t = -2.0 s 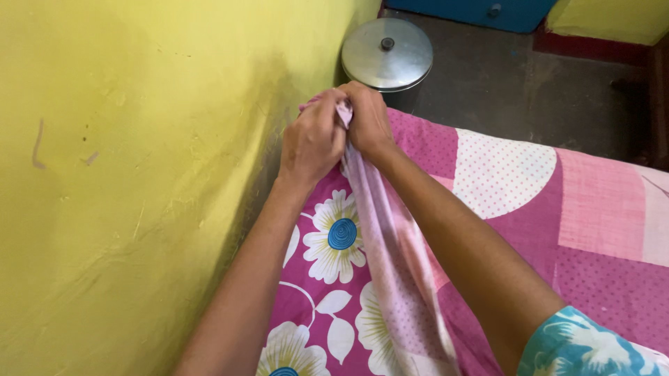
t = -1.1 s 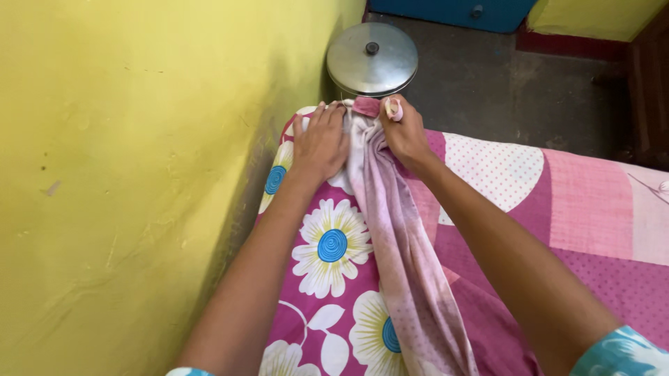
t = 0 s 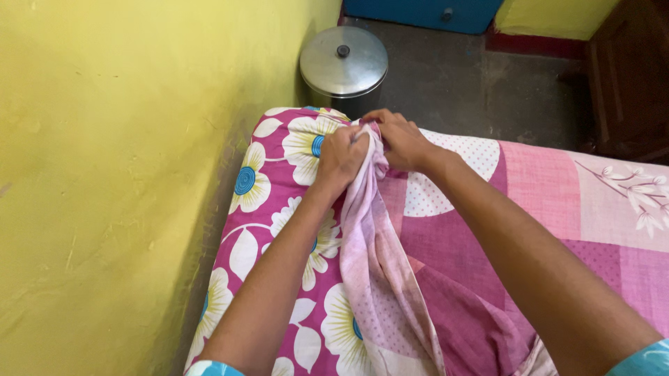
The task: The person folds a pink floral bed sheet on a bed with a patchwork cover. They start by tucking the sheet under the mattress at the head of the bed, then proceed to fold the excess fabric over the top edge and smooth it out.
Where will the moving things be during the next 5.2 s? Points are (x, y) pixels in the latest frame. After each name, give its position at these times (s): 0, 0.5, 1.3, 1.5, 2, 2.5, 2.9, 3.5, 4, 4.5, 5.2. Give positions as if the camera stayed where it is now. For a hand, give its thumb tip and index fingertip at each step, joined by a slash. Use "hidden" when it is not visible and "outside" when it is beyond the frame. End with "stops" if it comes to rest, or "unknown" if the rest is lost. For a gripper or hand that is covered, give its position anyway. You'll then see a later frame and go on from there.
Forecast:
pink patchwork bed sheet: (470, 256) (486, 276) (555, 328) (581, 338) outside outside outside outside outside outside outside
left hand: (364, 133)/(365, 139) (396, 167)/(371, 144) (455, 198)/(441, 168) (474, 196)/(466, 183) (526, 233)/(520, 218) (624, 331)/(613, 315) (613, 357)/(599, 341) outside outside outside outside
right hand: (374, 152)/(361, 128) (401, 158)/(402, 155) (477, 178)/(468, 170) (483, 202)/(485, 196) (601, 237)/(587, 227) outside/(668, 311) outside outside outside outside outside

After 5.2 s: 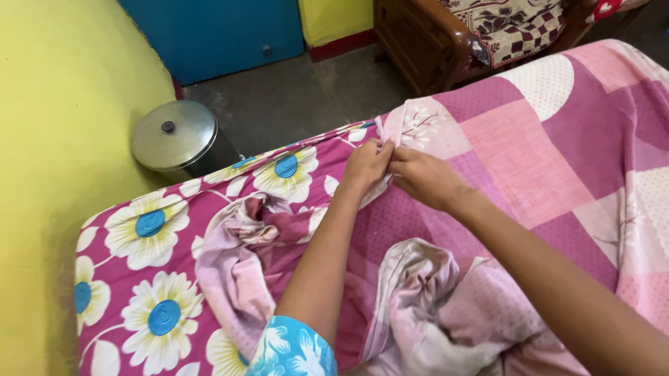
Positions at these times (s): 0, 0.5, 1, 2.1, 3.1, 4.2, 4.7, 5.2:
pink patchwork bed sheet: (460, 235) (477, 183) (462, 177) (504, 164) (519, 152) (533, 139) (591, 120) (632, 98)
left hand: (391, 143)/(382, 150) (402, 116)/(398, 112) (411, 114)/(413, 123) (477, 104)/(469, 110) (503, 73)/(482, 71) (526, 84)/(522, 86) (574, 48)/(558, 58) (591, 44)/(584, 49)
right hand: (394, 183)/(389, 173) (417, 107)/(417, 111) (411, 103)/(416, 102) (490, 91)/(487, 110) (503, 93)/(507, 101) (520, 68)/(522, 81) (580, 61)/(578, 73) (605, 55)/(602, 63)

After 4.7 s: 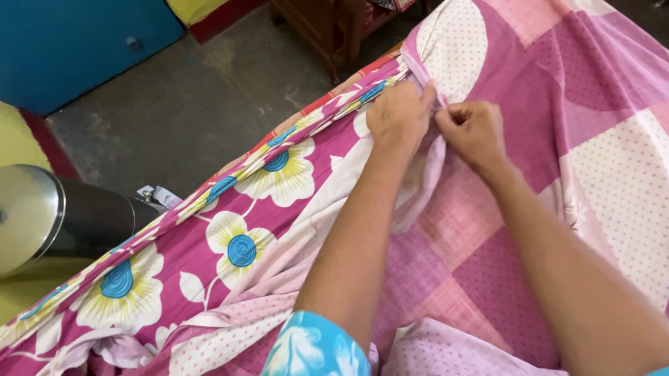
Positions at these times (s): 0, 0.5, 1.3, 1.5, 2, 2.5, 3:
pink patchwork bed sheet: (481, 230) (544, 166) (588, 71) (596, 71) (638, 73) (631, 61) (643, 33)
left hand: (429, 87)/(410, 101) (465, 55)/(457, 61) outside outside outside outside outside
right hand: (445, 110)/(448, 129) (487, 85)/(487, 96) outside outside outside outside outside

